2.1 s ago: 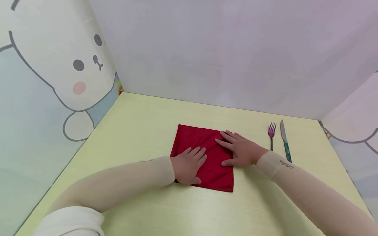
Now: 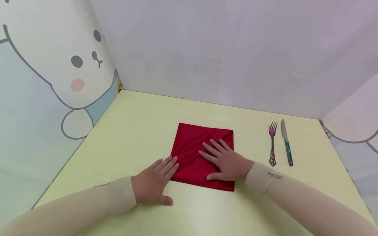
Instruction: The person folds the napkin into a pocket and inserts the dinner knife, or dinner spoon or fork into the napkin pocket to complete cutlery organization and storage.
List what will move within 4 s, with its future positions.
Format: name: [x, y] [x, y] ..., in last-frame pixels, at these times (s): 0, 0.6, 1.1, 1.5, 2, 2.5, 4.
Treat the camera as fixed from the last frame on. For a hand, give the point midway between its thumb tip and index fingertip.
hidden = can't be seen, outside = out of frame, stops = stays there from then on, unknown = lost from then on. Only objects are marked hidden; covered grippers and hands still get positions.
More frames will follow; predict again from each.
right hand: [203, 167] [222, 149] unknown

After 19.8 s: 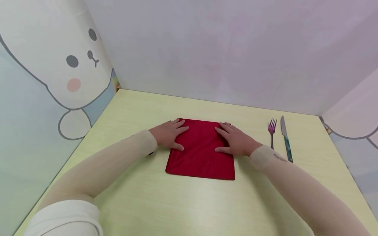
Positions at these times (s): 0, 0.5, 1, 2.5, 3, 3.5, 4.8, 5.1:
red cloth napkin: [202, 148] [202, 148] [202, 148] [203, 143] [203, 141] [203, 139] [203, 134] [204, 134]
left hand: [185, 140] [172, 163] [171, 176] [175, 153] [175, 154] [175, 153] [177, 133] [176, 134]
right hand: [217, 141] [222, 168] [224, 181] [227, 174] [228, 162] [228, 158] [229, 139] [229, 139]

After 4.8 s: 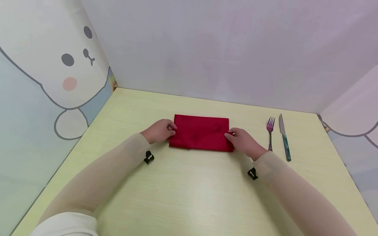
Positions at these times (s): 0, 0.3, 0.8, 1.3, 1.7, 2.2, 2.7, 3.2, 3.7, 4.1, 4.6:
left hand: [175, 132] [174, 133] [174, 131] [172, 127] [179, 151] [180, 153] [179, 154] [179, 153] [182, 150] [177, 117] [180, 118]
right hand: [227, 138] [227, 138] [230, 137] [231, 132] [200, 158] unknown

